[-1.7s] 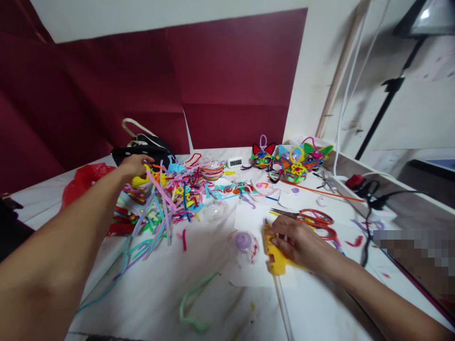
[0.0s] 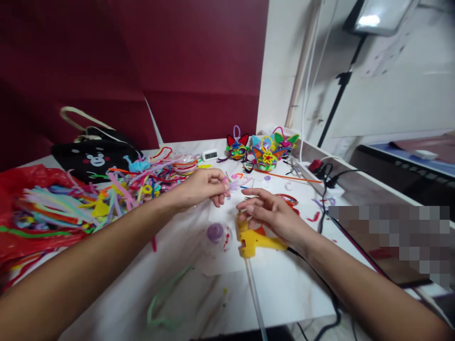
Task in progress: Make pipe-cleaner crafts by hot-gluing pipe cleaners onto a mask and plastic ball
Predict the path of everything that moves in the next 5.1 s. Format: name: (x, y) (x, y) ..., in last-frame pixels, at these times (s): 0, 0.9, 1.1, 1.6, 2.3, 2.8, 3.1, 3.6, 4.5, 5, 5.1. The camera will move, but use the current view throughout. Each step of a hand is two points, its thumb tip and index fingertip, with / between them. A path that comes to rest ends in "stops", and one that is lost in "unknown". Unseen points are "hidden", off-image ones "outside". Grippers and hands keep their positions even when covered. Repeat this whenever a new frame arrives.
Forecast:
bent pink and lilac pipe cleaner piece: (231, 186) (251, 191) (251, 191) (254, 192) (261, 192) (283, 176) (299, 163) (315, 167) hidden hidden hidden
left hand: (230, 189)/(227, 190) (247, 195)/(251, 194) (248, 198)/(255, 192) (259, 202)/(259, 188) (243, 196)/(239, 189) (201, 204)/(197, 200) (196, 210)/(196, 205) (198, 212)/(199, 207) (197, 214)/(199, 210) stops
right hand: (245, 207)/(243, 195) (256, 200)/(254, 192) (260, 200)/(257, 189) (260, 196)/(260, 191) (260, 196)/(262, 194) (281, 175)/(283, 175) (297, 167)/(298, 161) (304, 174)/(312, 175) (313, 214)/(315, 215) (295, 180)/(297, 184) (290, 181)/(291, 182)

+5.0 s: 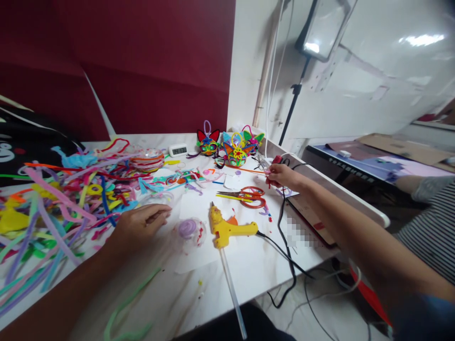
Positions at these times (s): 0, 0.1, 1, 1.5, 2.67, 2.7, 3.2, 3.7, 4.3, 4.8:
small red pipe cleaner coil: hidden hidden hidden hidden (197, 174) (196, 174) (195, 184) (199, 191) stops
left hand: (168, 214)/(169, 212) (168, 215)/(170, 213) (168, 216)/(172, 214) (166, 215)/(171, 214) (163, 216)/(172, 214) (163, 216)/(172, 213) (163, 216)/(172, 214) (162, 215)/(171, 212) (158, 214)/(160, 199) (157, 214)/(160, 198)
right hand: (261, 174)/(263, 178) (257, 175)/(259, 177) (250, 174)/(251, 171) (229, 176)/(230, 173) (196, 173)/(197, 172) (196, 172)/(197, 172) (196, 177)/(196, 180) (199, 173)/(201, 174) (175, 181)/(175, 177) (177, 166)/(179, 166)

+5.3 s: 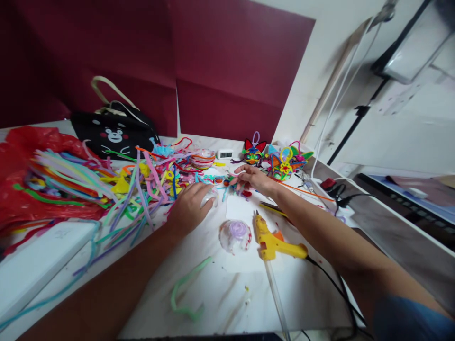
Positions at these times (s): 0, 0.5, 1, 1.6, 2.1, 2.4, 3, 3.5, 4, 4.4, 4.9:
short pink pipe cleaner strip: (233, 182) (225, 195) (229, 203) (213, 190) (188, 182) (189, 182) (191, 183) (191, 184) (194, 184) stops
curled teal pipe cleaner piece: hidden hidden hidden hidden hidden hidden (213, 175) (217, 171) (249, 171) (259, 191) (274, 193)
left hand: (213, 197)/(214, 187) (215, 195)/(220, 200) (221, 203)/(222, 206) (207, 193)/(208, 196) (189, 183)/(190, 184) (190, 184)/(191, 185) (191, 184)/(192, 187) (192, 185)/(193, 187) (194, 185)/(194, 186) (196, 187)/(196, 188) (197, 188)/(198, 189)
right hand: (237, 176)/(237, 173) (233, 198)/(227, 194) (239, 204)/(236, 208) (232, 181)/(234, 191) (206, 179)/(206, 175) (208, 180)/(209, 177) (210, 173)/(212, 173) (216, 163)/(216, 163) (250, 163)/(248, 166) (260, 181)/(261, 185) (275, 184)/(275, 186)

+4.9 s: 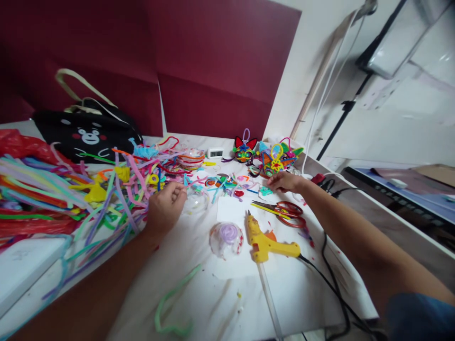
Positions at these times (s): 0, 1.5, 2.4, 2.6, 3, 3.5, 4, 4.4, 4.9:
tiny green pipe cleaner piece: (267, 183) (234, 230) (301, 183) hidden hidden hidden hidden hidden hidden
short light blue pipe cleaner strip: hidden hidden hidden hidden (217, 188) (209, 194) (212, 201) (224, 207) (229, 207)
left hand: (184, 193)/(185, 193) (227, 229)/(229, 231) (196, 194)/(198, 193) (191, 194)/(193, 191) (190, 195)/(194, 193) (199, 195)/(200, 187) (202, 195)/(199, 203) (209, 204)/(208, 217) (210, 205)/(211, 218)
right hand: (266, 182)/(267, 185) (242, 233)/(237, 237) (301, 188)/(295, 188) (254, 185)/(248, 185) (221, 183)/(220, 187) (219, 194)/(214, 198) (225, 204)/(222, 204) (241, 203)/(236, 207) (249, 207)/(245, 209)

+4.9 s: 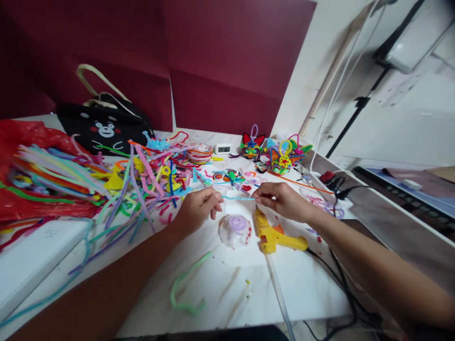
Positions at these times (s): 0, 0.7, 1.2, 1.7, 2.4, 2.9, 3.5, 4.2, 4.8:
short light blue pipe cleaner strip: (238, 198) (243, 201) (235, 203) (238, 198) (243, 210) (309, 178) (305, 180) hidden hidden
left hand: (220, 195)/(220, 208) (225, 200)/(226, 203) (226, 203)/(229, 205) (223, 200)/(226, 201) (234, 212)/(234, 212) (230, 208)/(231, 209) (227, 206)/(227, 207) (225, 206)/(224, 211) (219, 200)/(218, 206)
right hand: (258, 199)/(253, 201) (262, 202)/(264, 206) (244, 206)/(246, 209) (251, 205)/(254, 209) (253, 218)/(244, 204) (309, 172)/(307, 180) (314, 184)/(304, 185) (241, 174)/(243, 172) (237, 180)/(243, 178)

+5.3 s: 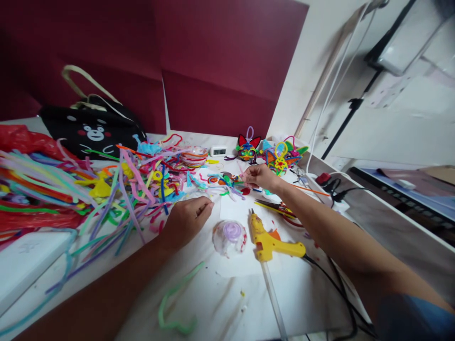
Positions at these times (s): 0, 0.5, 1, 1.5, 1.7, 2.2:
curved pale pink pipe cleaner: (243, 176) (232, 177) (233, 178) (237, 176) (236, 176) (248, 181)
right hand: (237, 179)/(246, 183) (230, 179)/(232, 179) (229, 179)/(231, 180) (236, 184)/(235, 174) (235, 189)/(237, 178) (247, 189)/(250, 189)

